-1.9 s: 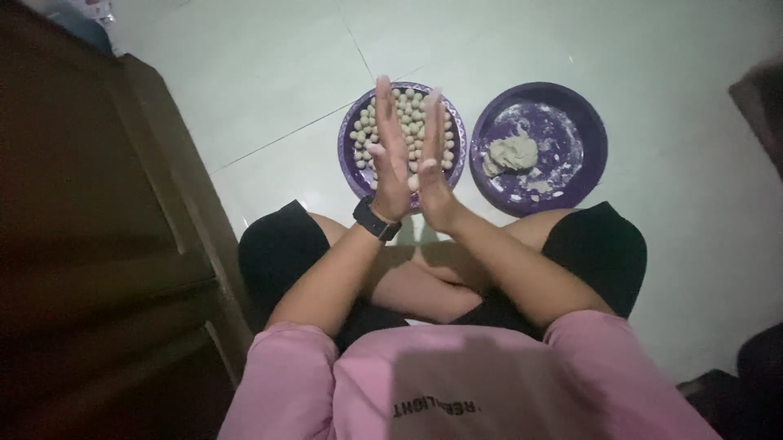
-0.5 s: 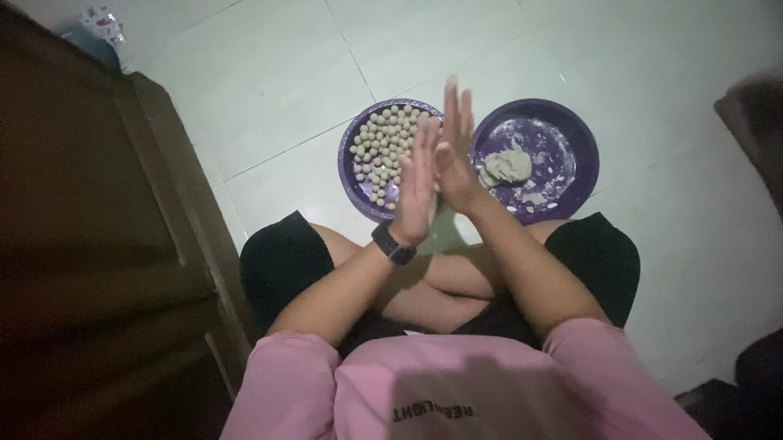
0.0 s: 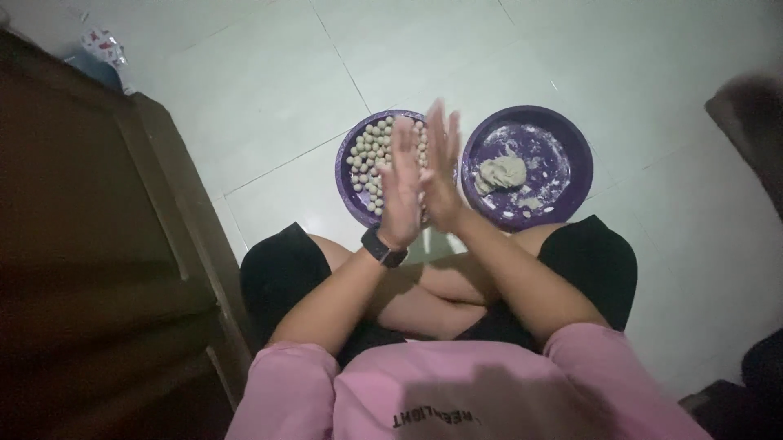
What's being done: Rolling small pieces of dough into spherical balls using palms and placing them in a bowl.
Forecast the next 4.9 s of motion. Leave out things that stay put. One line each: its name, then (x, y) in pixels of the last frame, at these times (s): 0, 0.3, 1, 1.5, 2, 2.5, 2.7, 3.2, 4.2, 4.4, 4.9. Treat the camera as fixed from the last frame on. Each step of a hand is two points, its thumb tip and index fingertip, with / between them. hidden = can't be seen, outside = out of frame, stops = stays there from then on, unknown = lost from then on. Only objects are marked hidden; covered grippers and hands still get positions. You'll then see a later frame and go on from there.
small dough ball: hidden hidden hidden (413, 199) (433, 191) (427, 191) (429, 193) (435, 197) (413, 202) (433, 195) (420, 199)
left hand: (376, 163)/(394, 120) (391, 154)/(415, 124) (371, 161)/(388, 118) (374, 165)/(390, 120) (398, 170)/(425, 124) (396, 159)/(418, 121) (390, 156)/(412, 114) (410, 163)/(423, 129) (374, 157)/(386, 119) (393, 168)/(409, 131) (370, 165)/(394, 126)
right hand: (432, 163)/(440, 101) (402, 164)/(434, 108) (437, 164)/(440, 102) (429, 179)/(426, 117) (457, 144)/(469, 96) (447, 150)/(460, 102) (433, 158)/(448, 109) (442, 151)/(459, 99) (425, 180)/(426, 133) (447, 154)/(457, 112) (434, 169)/(442, 121)

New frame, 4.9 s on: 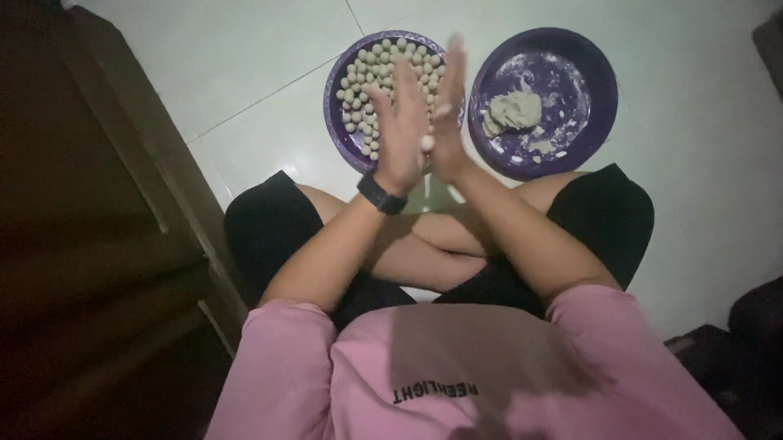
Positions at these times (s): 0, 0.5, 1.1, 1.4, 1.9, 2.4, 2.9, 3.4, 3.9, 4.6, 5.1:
small dough ball: (427, 143) (415, 141) (437, 126) hidden hidden hidden hidden hidden hidden hidden hidden
small dough ball: hidden hidden hidden hidden hidden hidden (523, 103) (486, 93) (459, 100) (439, 70) (446, 86)
left hand: (373, 100)/(400, 54) (375, 79)/(388, 56) (410, 97)/(430, 115) (415, 89)/(431, 99) (491, 110)/(496, 98) (503, 112)/(502, 111) (512, 114)/(508, 109) (479, 96)/(474, 99) (445, 105)/(452, 103) (415, 14)/outside (427, 41)/outside
right hand: (446, 108)/(459, 49) (432, 102)/(438, 59) (460, 100)/(443, 104) (471, 98)/(461, 103) (543, 100)/(548, 88) (523, 115)/(528, 107) (527, 112)/(532, 109) (503, 91)/(500, 91) (464, 108)/(478, 97) (441, 87)/(443, 74) outside

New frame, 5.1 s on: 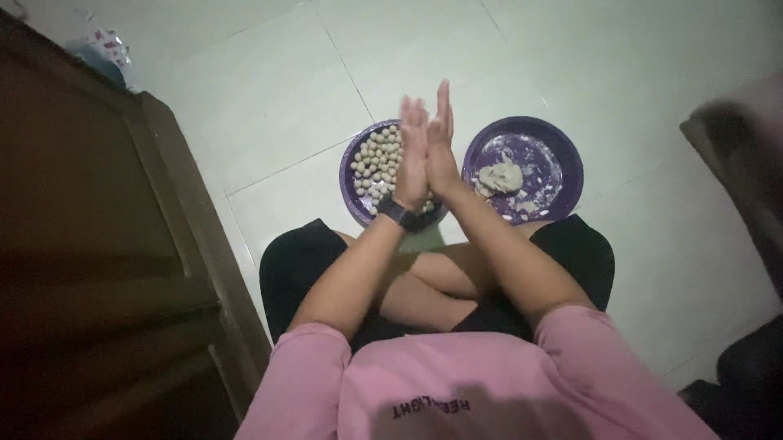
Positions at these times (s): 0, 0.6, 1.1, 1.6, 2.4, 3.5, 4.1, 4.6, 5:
small dough ball: (422, 158) (429, 171) (427, 175) (423, 182) (423, 183) (424, 179) (417, 190) (422, 182) (425, 176)
left hand: (404, 127)/(407, 97) (391, 157)/(396, 109) (401, 142)/(401, 104) (394, 155)/(394, 104) (385, 165)/(388, 110) (380, 167)/(387, 111) (394, 175)/(388, 117) (409, 143)/(394, 112) (414, 149)/(396, 111)
right hand: (446, 99)/(459, 71) (444, 121)/(445, 85) (460, 125)/(447, 88) (453, 140)/(443, 103) (446, 150)/(435, 111) (447, 146)/(431, 100) (445, 166)/(428, 117) (436, 157)/(424, 118) (442, 138)/(423, 111)

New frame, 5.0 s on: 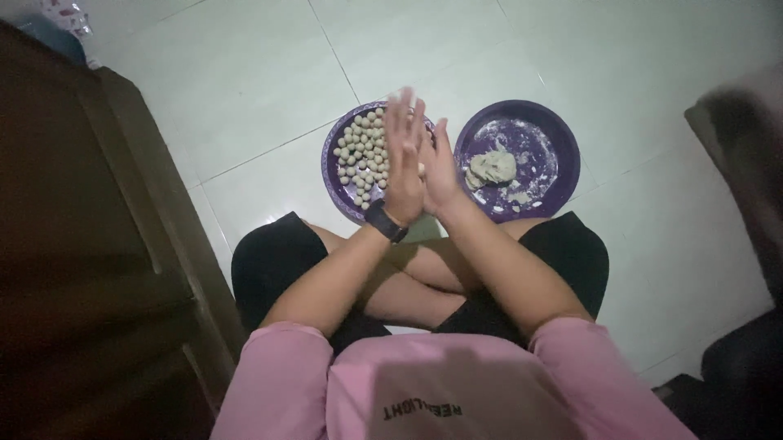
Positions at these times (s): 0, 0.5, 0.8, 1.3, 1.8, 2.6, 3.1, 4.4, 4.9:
left hand: (410, 141)/(391, 96) (397, 174)/(399, 103) (384, 165)/(385, 95) (389, 165)/(397, 96) (385, 160)/(395, 91) (383, 156)/(388, 89) (389, 166)/(394, 96) (392, 115)/(412, 94) (395, 113)/(413, 92)
right hand: (441, 129)/(420, 95) (460, 115)/(425, 86) (439, 131)/(415, 102) (450, 126)/(433, 81) (450, 151)/(434, 97) (445, 135)/(441, 91) (449, 140)/(446, 88) (429, 153)/(421, 81) (431, 152)/(441, 83)

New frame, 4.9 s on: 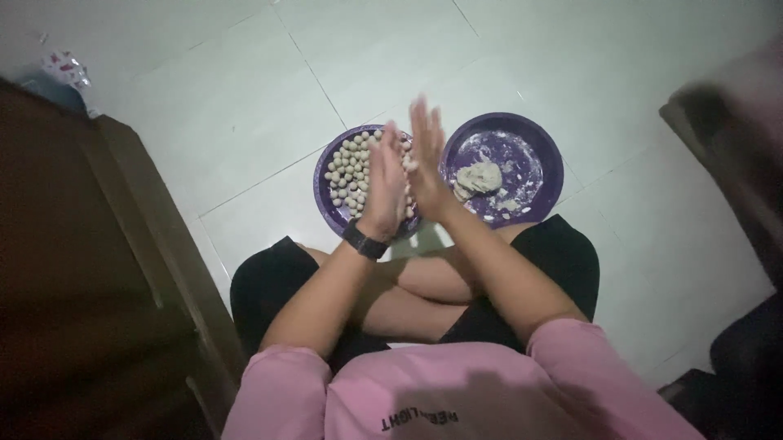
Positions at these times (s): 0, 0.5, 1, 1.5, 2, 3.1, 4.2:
left hand: (371, 138)/(389, 117) (364, 140)/(382, 110) (362, 145)/(382, 111) (381, 151)/(398, 121) (411, 159)/(394, 128) (403, 165)/(349, 137) (399, 155)/(413, 134)
right hand: (409, 171)/(413, 106) (401, 206)/(398, 128) (396, 175)/(408, 110) (427, 148)/(432, 92) (419, 153)/(438, 99) (392, 156)/(414, 103) (412, 143)/(427, 96)

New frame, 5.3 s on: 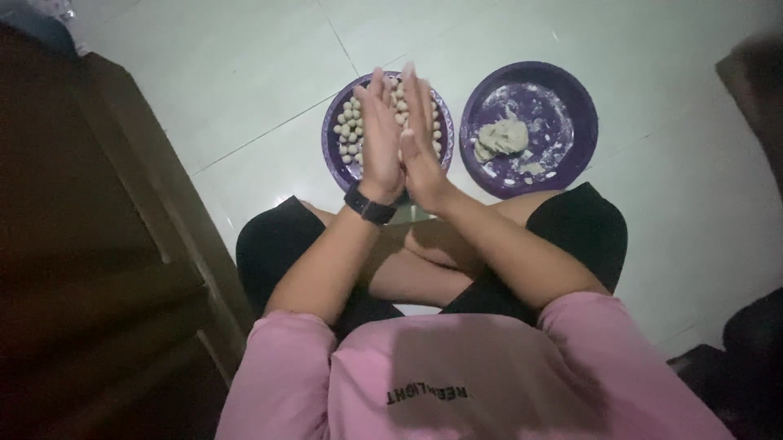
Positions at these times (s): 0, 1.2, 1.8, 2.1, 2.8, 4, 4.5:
small dough ball: hidden hidden hidden hidden (441, 89) (387, 135) (408, 147)
left hand: (361, 97)/(382, 68) (412, 114)/(403, 110) (474, 141)/(473, 141) (474, 141)/(475, 143) (439, 85)/(433, 84) (371, 86)/(384, 66) (363, 100)/(366, 68)
right hand: (409, 126)/(411, 78) (468, 93)/(462, 86) (497, 136)/(498, 138) (498, 139)/(498, 137) (452, 97)/(445, 87) (384, 137)/(381, 131) (418, 94)/(422, 60)

